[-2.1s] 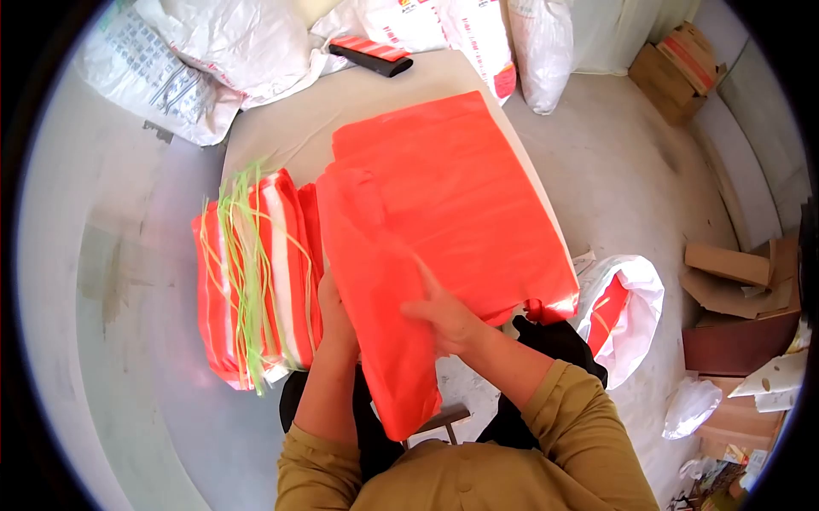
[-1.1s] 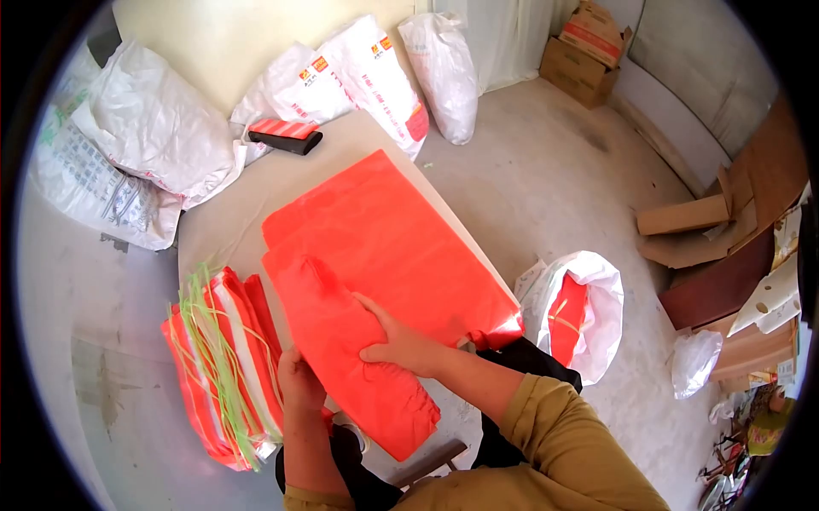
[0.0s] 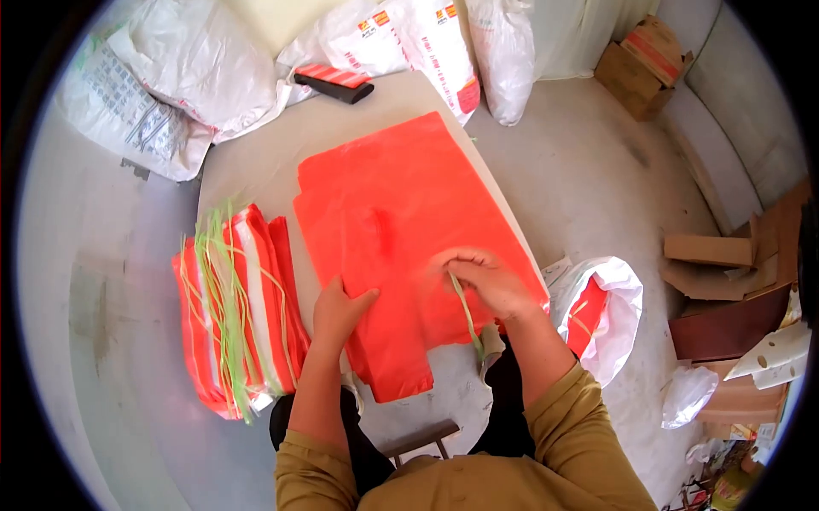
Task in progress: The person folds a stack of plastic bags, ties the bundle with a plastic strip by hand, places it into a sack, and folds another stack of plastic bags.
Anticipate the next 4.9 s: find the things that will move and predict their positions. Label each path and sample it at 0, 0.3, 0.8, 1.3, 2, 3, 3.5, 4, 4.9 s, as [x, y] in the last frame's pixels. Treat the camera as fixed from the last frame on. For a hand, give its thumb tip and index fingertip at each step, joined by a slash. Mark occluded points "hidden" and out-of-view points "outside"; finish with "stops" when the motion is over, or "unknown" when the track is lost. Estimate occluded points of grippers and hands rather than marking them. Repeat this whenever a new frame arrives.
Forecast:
folded bundle of red plastic bags: [384, 304] [380, 306] [367, 313] [353, 308] [360, 313] [359, 320] stops
green plastic tying strip: [466, 310] [396, 331] [329, 299] [339, 306] [369, 276] [365, 298] [361, 305] [369, 307] [367, 292]
left hand: [371, 293]/[348, 279] [333, 284]/[328, 275] [328, 330]/[333, 328] [335, 319]/[329, 299] [356, 305]/[356, 304] [330, 304]/[323, 307] [336, 301]/[324, 310] [353, 311]/[358, 300] [368, 301]/[367, 304]
right hand: [443, 278]/[425, 262] [411, 281]/[408, 279] [354, 300]/[342, 285] [340, 311]/[344, 311] [373, 311]/[356, 303] [406, 282]/[414, 285] [374, 299]/[382, 310] [373, 308]/[371, 305] [377, 303]/[369, 298]

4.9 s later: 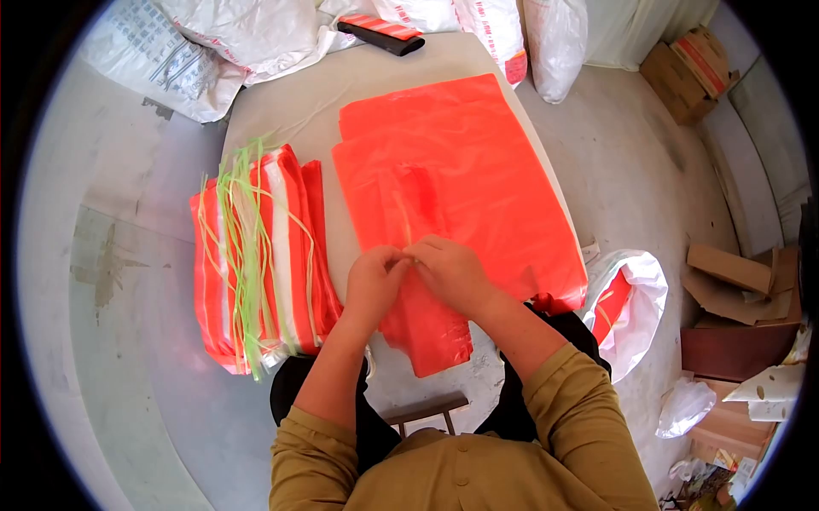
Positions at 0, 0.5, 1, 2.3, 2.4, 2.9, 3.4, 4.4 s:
folded bundle of red plastic bags: [420, 281] [420, 281] [420, 281] [391, 290] [387, 286] [549, 298] [611, 325] [617, 309]
green plastic tying strip: [407, 248] [410, 253] [407, 265] [397, 330] [397, 325] [557, 342] [609, 320] [608, 317]
left hand: [406, 259]/[405, 261] [402, 261]/[399, 261] [367, 243]/[357, 236] [340, 245]/[356, 229] [322, 244]/[343, 225] [323, 306]/[384, 235] [373, 250]/[389, 239] [374, 250]/[389, 241]
right hand: [417, 261]/[410, 254] [414, 265]/[408, 264] [428, 269]/[430, 257] [405, 299]/[396, 276] [413, 328]/[397, 297] [570, 356]/[573, 314] [586, 349]/[590, 343] [577, 352]/[587, 328]

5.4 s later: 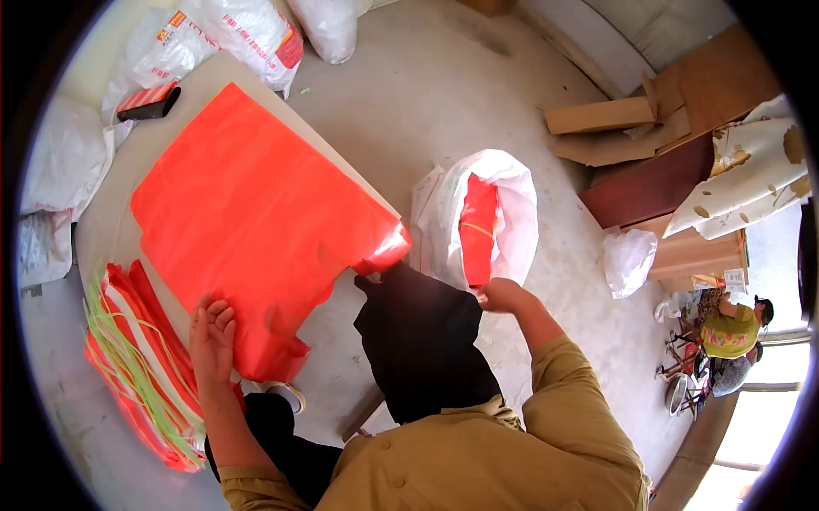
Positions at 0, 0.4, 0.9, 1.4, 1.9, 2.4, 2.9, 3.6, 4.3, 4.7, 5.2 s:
flat stack of red plastic bags: [256, 224] [256, 224] [256, 224] [256, 224] [256, 224] [246, 220] [254, 213] [242, 220] [238, 218] [240, 213] [240, 209]
open white woven sack: [481, 224] [479, 225] [480, 228] [479, 222] [485, 217] [493, 197] stops
left hand: [198, 308]/[208, 294] [198, 308]/[209, 294] [198, 310]/[209, 296] [202, 309]/[210, 296] [182, 317]/[202, 295] [145, 348]/[162, 326] [205, 339]/[195, 314] [226, 342]/[212, 321] [264, 291]/[263, 272] [263, 293]/[263, 272] [248, 278]/[249, 266]
right hand: [481, 296]/[483, 297] [469, 283]/[464, 275] [483, 284]/[494, 279] [447, 278]/[443, 276] [486, 218]/[484, 215] [263, 279]/[238, 257] [230, 238]/[214, 212] [269, 244]/[256, 229] [291, 226]/[286, 222] [306, 225]/[296, 216] [295, 256]/[281, 251]

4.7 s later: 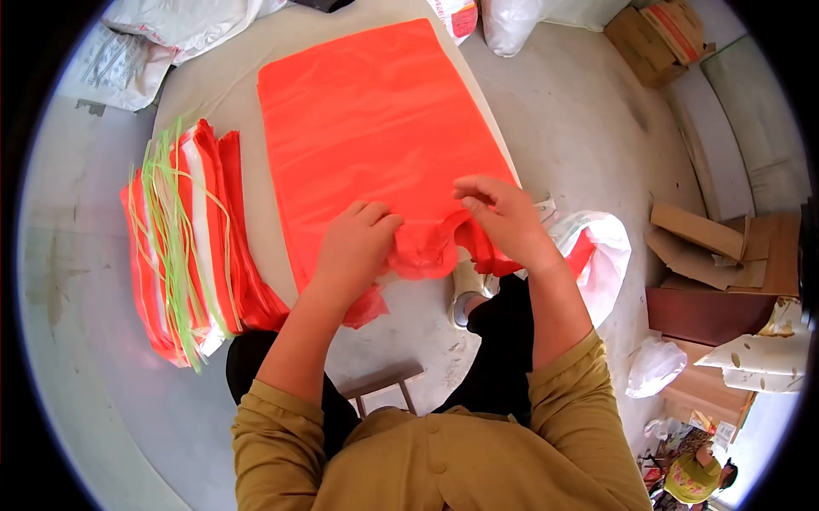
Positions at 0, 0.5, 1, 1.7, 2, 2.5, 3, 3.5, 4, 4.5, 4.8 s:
left hand: [382, 240]/[396, 221] [379, 218]/[384, 207] [342, 264]/[343, 255] [422, 412]/[412, 419] [423, 408]/[416, 414] [448, 391]/[444, 389] [365, 340]/[358, 321] [329, 299]/[298, 280] [330, 305]/[292, 281] [343, 378]/[316, 355] [288, 444]/[279, 436]
right hand: [469, 202]/[461, 187] [435, 223]/[423, 210] [445, 242]/[421, 223] [441, 241]/[421, 221] [419, 221]/[400, 208] [429, 238]/[398, 220] [466, 236]/[457, 188] [473, 201]/[489, 162] [481, 209]/[494, 173] [437, 276]/[438, 253] [439, 276]/[435, 256]

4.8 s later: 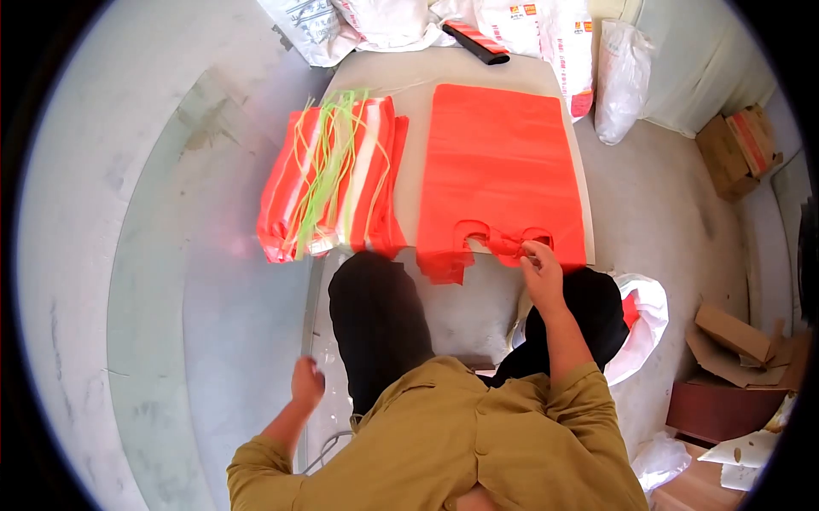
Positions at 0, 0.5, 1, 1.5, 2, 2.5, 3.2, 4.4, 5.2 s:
left hand: [317, 374]/[314, 363] [359, 421]/[356, 428] [358, 415]/[357, 423] [358, 396]/[356, 404] [357, 392]/[354, 399] [358, 393]/[355, 401] [357, 398]/[355, 406] [326, 354]/[328, 351] [415, 226]/[412, 214]
right hand: [523, 260]/[524, 244] [529, 263]/[531, 249] [524, 263]/[526, 249] [527, 267]/[530, 252] [526, 266]/[527, 252] [525, 268]/[525, 253] [524, 269]/[524, 256] [513, 244]/[507, 229] [464, 246]/[454, 236]

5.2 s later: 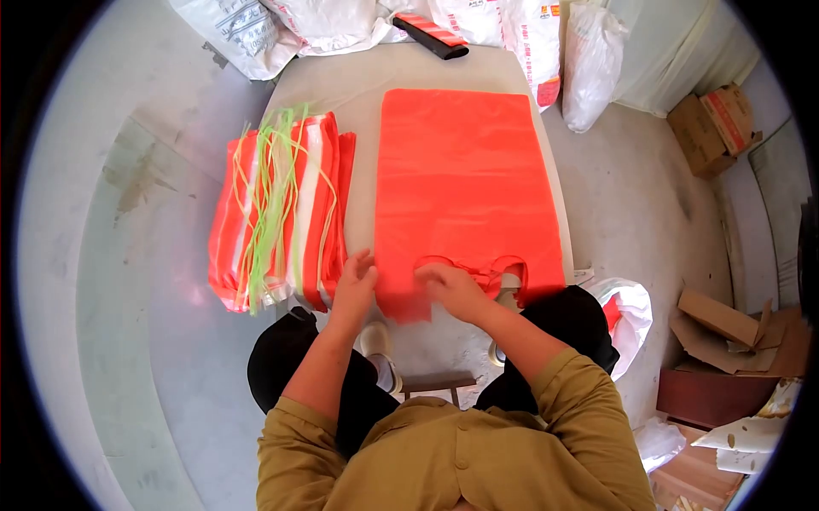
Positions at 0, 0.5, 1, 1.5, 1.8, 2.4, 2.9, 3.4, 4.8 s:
flat stack of red plastic bags: [467, 185] [467, 187] [464, 191] [465, 192] [467, 192] [465, 187] [468, 187] [473, 184] [484, 186]
left hand: [372, 266]/[368, 250] [369, 263]/[368, 251] [383, 275]/[378, 253] [388, 275]/[384, 249] [373, 250]/[384, 241] [384, 252]/[384, 234] [414, 259]/[416, 236] [438, 262]/[451, 240] [455, 243]/[448, 249]
right hand: [429, 285]/[417, 274] [414, 287]/[403, 277] [411, 311]/[395, 298] [422, 316]/[404, 281] [419, 286]/[411, 260] [463, 238]/[466, 227] [478, 243]/[481, 217] [487, 245]/[487, 218] [490, 276]/[479, 260]

